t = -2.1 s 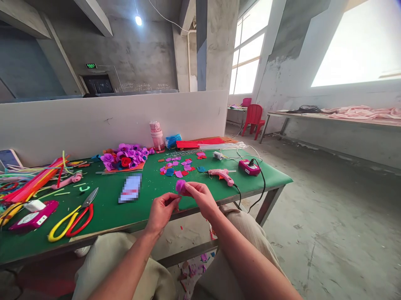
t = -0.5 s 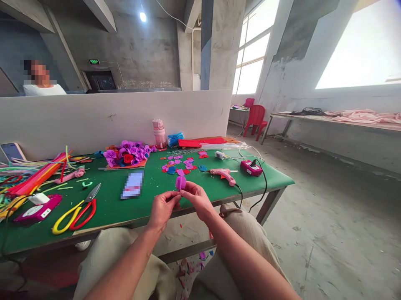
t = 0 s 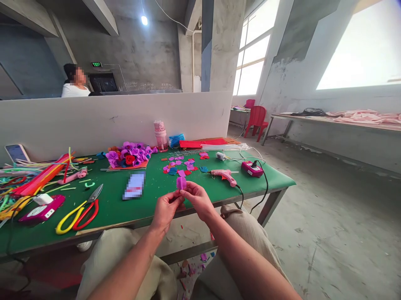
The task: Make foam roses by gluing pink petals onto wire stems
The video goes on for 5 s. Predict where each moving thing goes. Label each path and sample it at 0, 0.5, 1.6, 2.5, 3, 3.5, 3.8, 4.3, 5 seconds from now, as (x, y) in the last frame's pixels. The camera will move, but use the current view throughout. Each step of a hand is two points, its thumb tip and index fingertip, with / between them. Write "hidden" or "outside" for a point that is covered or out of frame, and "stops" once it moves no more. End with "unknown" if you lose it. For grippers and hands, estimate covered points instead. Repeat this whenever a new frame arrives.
pink-purple rose bud: (181, 183) (175, 195) (174, 195) (178, 187) (177, 188) (177, 189) (176, 189) (177, 187) (175, 184)
left hand: (186, 196)/(185, 192) (168, 187)/(174, 191) (171, 191)/(172, 192) (179, 193)/(179, 194) (179, 194)/(179, 195) (179, 194)/(178, 195) (179, 194)/(177, 195) (178, 193)/(178, 192) (181, 193)/(181, 192)
right hand: (181, 190)/(179, 184) (177, 204)/(174, 200) (176, 203)/(174, 199) (182, 195)/(182, 190) (181, 197)/(180, 192) (180, 197)/(181, 194) (180, 197)/(181, 195) (182, 195)/(182, 193) (181, 193)/(183, 193)

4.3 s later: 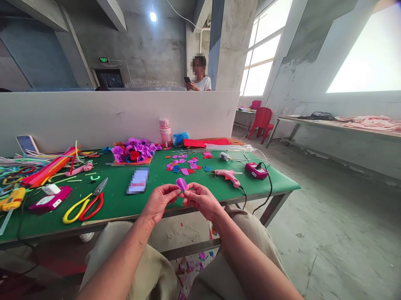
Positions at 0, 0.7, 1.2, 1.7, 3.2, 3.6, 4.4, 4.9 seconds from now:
pink-purple rose bud: (182, 184) (180, 182) (177, 181) (178, 182) (175, 182) (171, 180) (164, 176) (164, 176)
pink hot glue gun: (228, 175) (228, 175) (228, 175) (228, 175) (225, 174) (205, 166) (188, 176) (186, 178)
left hand: (183, 190)/(182, 189) (185, 191)/(185, 189) (184, 189)/(183, 189) (185, 190)/(182, 190) (182, 190)/(178, 190) (178, 188)/(174, 188) (171, 184)/(168, 185) (172, 185)/(169, 186)
right hand: (186, 192)/(186, 190) (186, 190)/(187, 190) (185, 188)/(185, 187) (184, 190)/(180, 186) (226, 177)/(226, 177) (206, 174)/(206, 174) (192, 185)/(191, 190) (190, 188)/(187, 183)

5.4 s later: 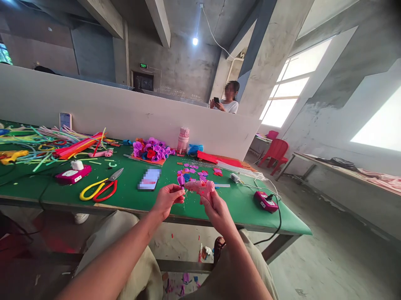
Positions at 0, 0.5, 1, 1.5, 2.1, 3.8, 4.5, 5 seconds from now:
pink hot glue gun: (202, 187) (203, 188) (203, 188) (203, 189) (206, 188) hidden (239, 198) (239, 198)

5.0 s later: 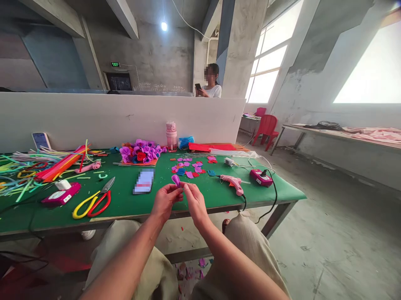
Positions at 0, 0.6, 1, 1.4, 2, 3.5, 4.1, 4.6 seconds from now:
pink-purple rose bud: (176, 180) (174, 179) (179, 181) (179, 181) (181, 182) (175, 180) (181, 180) (184, 183)
right hand: (186, 186)/(178, 183) (195, 179)/(194, 183) (179, 188)/(184, 185) (182, 188)/(182, 188) (186, 185)/(185, 183) (178, 193)/(176, 185) (186, 186)/(185, 183) (185, 190)/(185, 188)

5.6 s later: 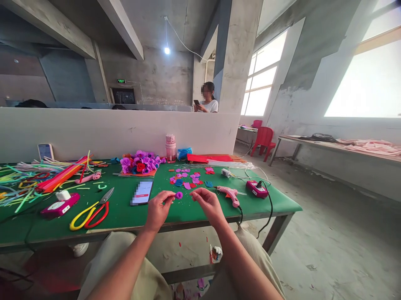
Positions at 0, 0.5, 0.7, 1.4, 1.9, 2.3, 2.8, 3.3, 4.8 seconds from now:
pink-purple rose bud: (179, 195) (182, 199) (183, 199) (185, 199) (178, 191) (181, 193) (194, 186) (189, 189) (185, 188)
left hand: (175, 197)/(177, 197) (178, 199)/(181, 200) (178, 199)/(181, 199) (179, 199)/(182, 200) (184, 201)/(182, 201) (188, 204)/(186, 205) (179, 197)/(181, 199) (180, 197)/(176, 206) (180, 199)/(177, 200)
right hand: (193, 193)/(191, 197) (188, 198)/(189, 202) (189, 199)/(189, 203) (191, 199)/(192, 203) (190, 196)/(188, 198) (181, 203)/(182, 201) (195, 192)/(192, 192) (190, 196)/(187, 196) (189, 195)/(187, 200)

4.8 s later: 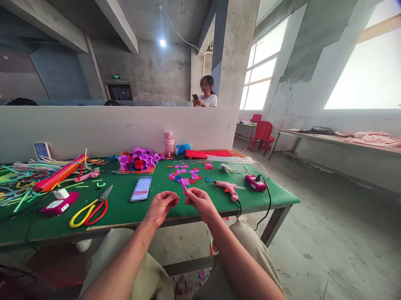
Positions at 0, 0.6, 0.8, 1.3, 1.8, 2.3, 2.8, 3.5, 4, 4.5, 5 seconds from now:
pink-purple rose bud: (183, 184) (183, 184) (183, 184) (184, 184) (183, 184) (184, 185) (184, 184) (185, 185) (184, 184) (183, 185) (172, 187)
left hand: (178, 194)/(176, 196) (178, 194)/(177, 196) (179, 196)/(176, 199) (175, 190)/(173, 199) (174, 199)/(173, 200) (174, 195)/(174, 196) (178, 194)/(178, 195) (172, 197)/(174, 199) (177, 192)/(180, 193) (180, 195)/(181, 187) (178, 194)/(178, 194)
right hand: (187, 190)/(185, 195) (187, 190)/(185, 196) (187, 190)/(185, 195) (187, 191)/(185, 195) (187, 190)/(185, 195) (187, 191)/(185, 195) (187, 191)/(185, 195) (189, 190)/(186, 195) (188, 190)/(185, 195) (187, 191)/(184, 195) (178, 199)/(178, 203)

